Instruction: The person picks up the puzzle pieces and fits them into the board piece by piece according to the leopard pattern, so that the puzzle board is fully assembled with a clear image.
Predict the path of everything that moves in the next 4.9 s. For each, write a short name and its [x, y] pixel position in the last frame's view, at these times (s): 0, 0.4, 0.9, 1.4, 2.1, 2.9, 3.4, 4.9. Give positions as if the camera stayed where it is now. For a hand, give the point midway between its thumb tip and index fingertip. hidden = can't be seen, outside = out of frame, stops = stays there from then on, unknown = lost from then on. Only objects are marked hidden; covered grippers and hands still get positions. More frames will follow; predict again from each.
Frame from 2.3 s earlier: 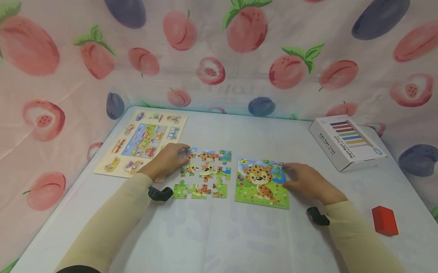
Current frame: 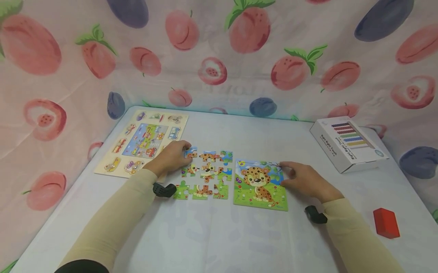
blue sky puzzle piece with yellow bee: [191, 152] [198, 153] [213, 159] [228, 164] [239, 166] [243, 167] stops
left hand: [193, 153] [201, 154] [216, 160] [231, 164] [240, 167] [247, 169] [248, 169] [245, 167]

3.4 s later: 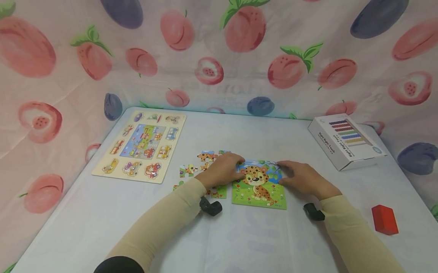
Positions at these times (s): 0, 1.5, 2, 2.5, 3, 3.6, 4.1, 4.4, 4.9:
left hand: [247, 168] [243, 166] [233, 164] [218, 162] [209, 158] [207, 156] stops

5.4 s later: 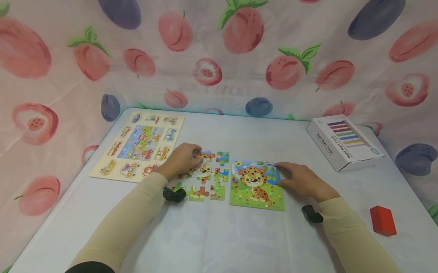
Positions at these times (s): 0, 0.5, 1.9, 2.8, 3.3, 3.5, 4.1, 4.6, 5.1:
leopard forehead puzzle piece: [205, 155] [209, 152] [239, 160] [250, 165] [254, 167] [254, 167] [256, 168] stops
left hand: [204, 154] [208, 150] [238, 160] [249, 162] [251, 165] [251, 166] [252, 168] stops

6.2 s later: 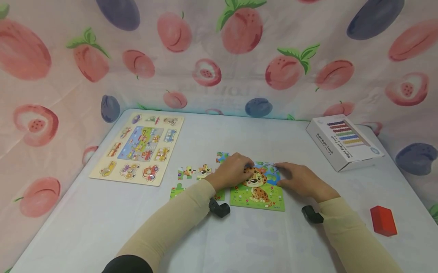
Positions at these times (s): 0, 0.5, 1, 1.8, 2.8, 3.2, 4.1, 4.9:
blue puzzle piece with green foliage: [222, 157] [222, 157] [222, 157] [223, 158] [222, 158] [222, 157] [236, 159] [256, 165]
left hand: [254, 169] [249, 164] [234, 158] [222, 156] [221, 157] [221, 157] [235, 158] [252, 164]

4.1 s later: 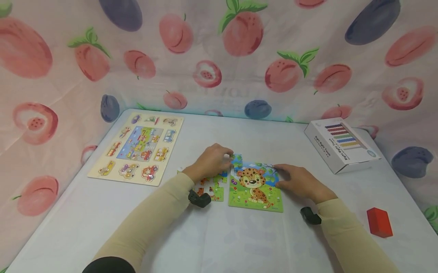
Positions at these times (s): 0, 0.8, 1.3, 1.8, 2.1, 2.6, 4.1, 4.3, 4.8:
blue puzzle piece with green foliage: [235, 160] [255, 166] [264, 170] [269, 171] stops
left hand: [234, 159] [251, 165] [258, 168] [263, 169] [265, 169] [266, 170] [259, 168] [253, 166] [239, 167]

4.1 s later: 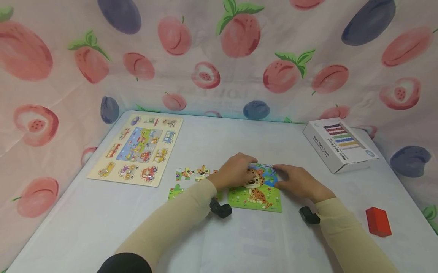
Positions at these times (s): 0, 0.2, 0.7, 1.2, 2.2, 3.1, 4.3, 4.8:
blue pond and grass puzzle piece: [219, 174] [219, 174] [219, 174] [219, 174] [218, 175] [229, 176] [261, 181] [267, 182]
left hand: [257, 168] [252, 167] [238, 168] [223, 171] [218, 176] [227, 174] [257, 186] [262, 187]

